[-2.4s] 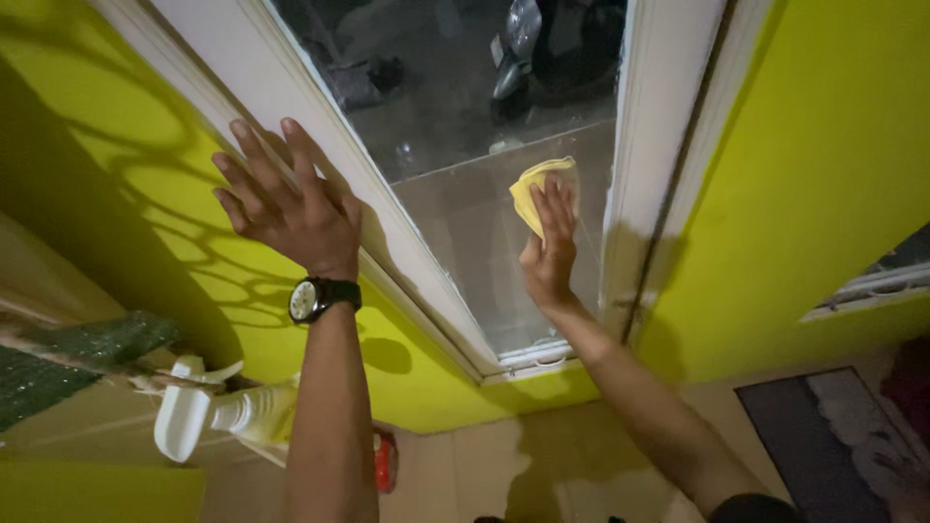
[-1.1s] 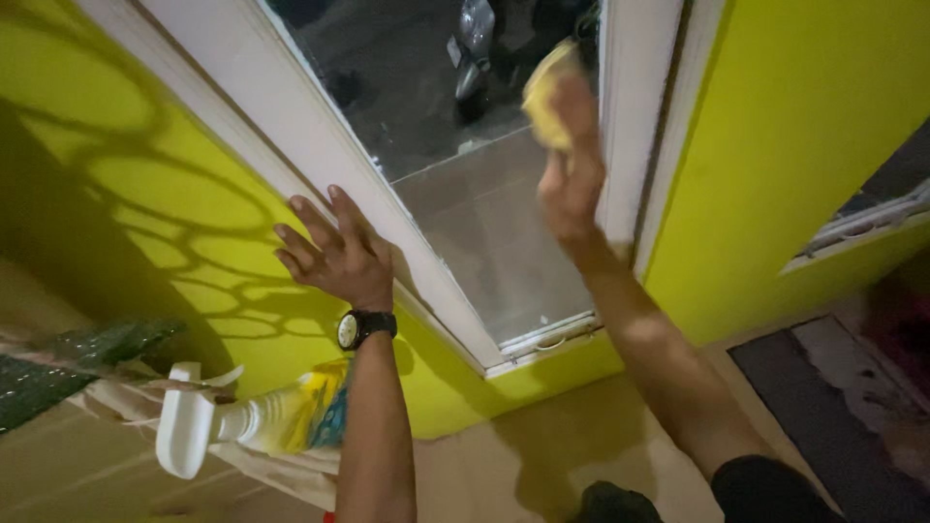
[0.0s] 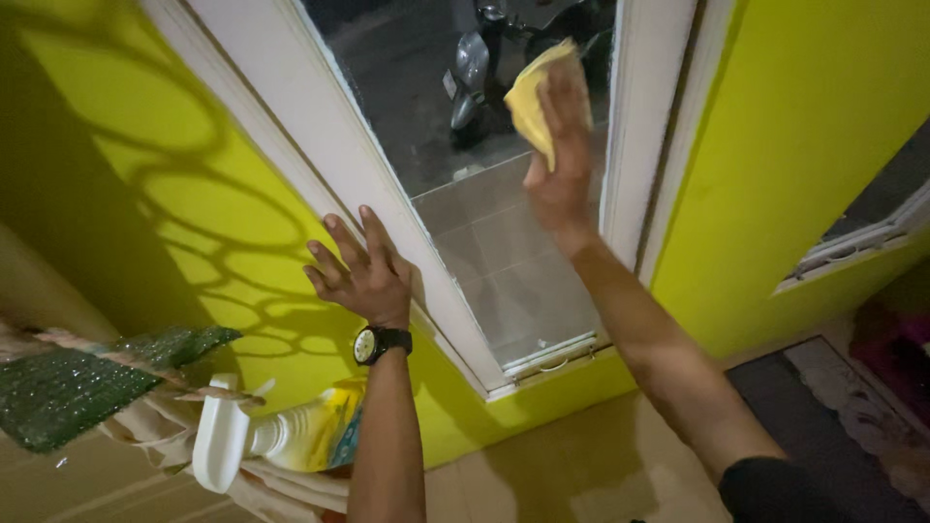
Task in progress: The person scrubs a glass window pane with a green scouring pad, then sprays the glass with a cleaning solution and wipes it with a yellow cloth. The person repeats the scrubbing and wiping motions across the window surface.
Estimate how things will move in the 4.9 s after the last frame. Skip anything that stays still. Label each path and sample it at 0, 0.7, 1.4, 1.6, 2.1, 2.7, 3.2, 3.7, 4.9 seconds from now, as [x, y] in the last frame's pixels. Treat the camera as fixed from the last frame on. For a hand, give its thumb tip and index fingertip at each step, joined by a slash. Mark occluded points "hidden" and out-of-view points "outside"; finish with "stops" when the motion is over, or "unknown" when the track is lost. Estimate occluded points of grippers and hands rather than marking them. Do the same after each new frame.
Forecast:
yellow cloth: [546, 100] [579, 120] [533, 155] [555, 139] [475, 202] [570, 152] [596, 166] [475, 236] [571, 71]
right hand: [538, 139]/[542, 88] [579, 155]/[576, 116] [541, 179]/[533, 152] [552, 179]/[549, 139] [495, 213]/[480, 198] [569, 188]/[565, 153] [594, 200]/[595, 166] [484, 261]/[471, 236] [567, 106]/[564, 79]

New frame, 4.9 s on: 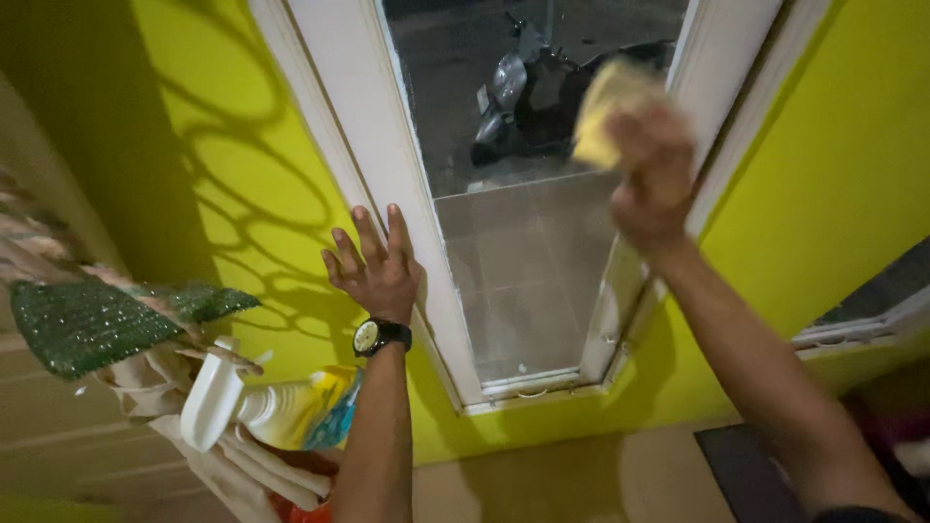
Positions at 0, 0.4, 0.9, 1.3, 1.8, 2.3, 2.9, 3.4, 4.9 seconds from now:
yellow cloth: [619, 113] [565, 123] [592, 112] [513, 216] [537, 177] [586, 97] [580, 67] [503, 153] [542, 2]
right hand: [608, 146]/[612, 120] [571, 161]/[538, 136] [600, 131]/[569, 114] [521, 239]/[492, 237] [532, 199]/[512, 183] [567, 122]/[556, 95] [576, 91]/[550, 70] [493, 183]/[465, 178] [535, 59]/[508, 26]

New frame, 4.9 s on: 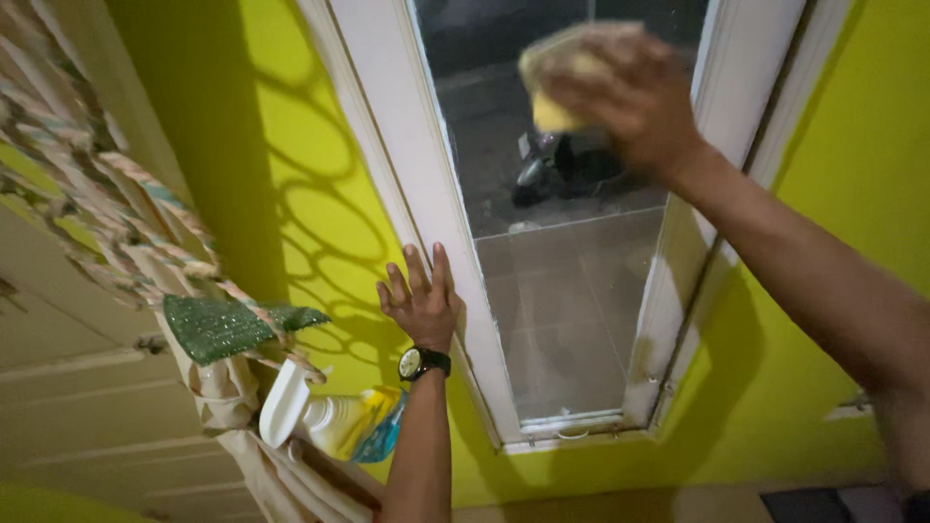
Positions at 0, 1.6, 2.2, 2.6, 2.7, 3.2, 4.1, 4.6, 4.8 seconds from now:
yellow cloth: [575, 76] [533, 44] [517, 276] [527, 169] [513, 184] [523, 314] [519, 316] [533, 353] [591, 271]
left hand: [435, 272]/[437, 247] [435, 270]/[435, 249] [444, 273]/[442, 250] [440, 274]/[440, 252] [439, 276]/[440, 253] [453, 302]/[454, 278] [459, 341]/[460, 325] [464, 345]/[465, 329] [466, 348]/[467, 330]
right hand: [570, 121]/[546, 96] [580, 67]/[530, 37] [532, 296]/[496, 282] [548, 197]/[507, 177] [529, 206]/[487, 191] [534, 319]/[505, 310] [538, 323]/[511, 320] [542, 357]/[518, 354] [586, 293]/[570, 278]

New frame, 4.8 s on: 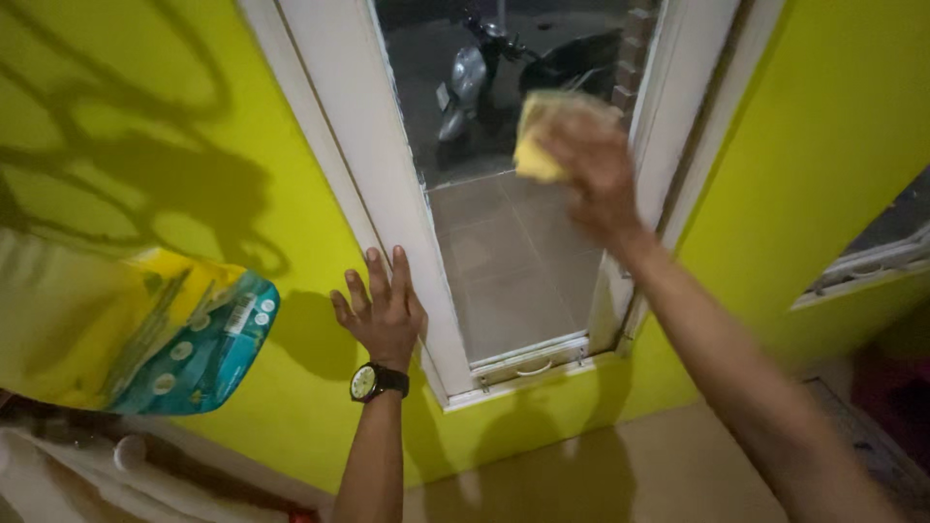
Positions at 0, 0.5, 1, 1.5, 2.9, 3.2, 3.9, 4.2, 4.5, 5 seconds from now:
yellow cloth: [561, 135] [531, 256] [597, 103] [596, 177] [520, 274] [594, 101] [589, 146] [568, 89] [456, 205] [561, 21]
left hand: [397, 276]/[396, 249] [403, 283]/[402, 254] [400, 285]/[399, 259] [395, 290]/[397, 262] [384, 267]/[368, 231] [395, 276]/[358, 250] [368, 239]/[318, 192] [362, 239]/[310, 186] [356, 243]/[312, 187] [342, 252]/[297, 194]
right hand: [554, 171]/[533, 148] [553, 263]/[521, 259] [597, 136]/[575, 114] [600, 203]/[588, 183] [537, 281]/[508, 283] [606, 138]/[571, 111] [595, 178]/[574, 153] [580, 152]/[563, 87] [472, 215]/[441, 194] [568, 87]/[553, 14]

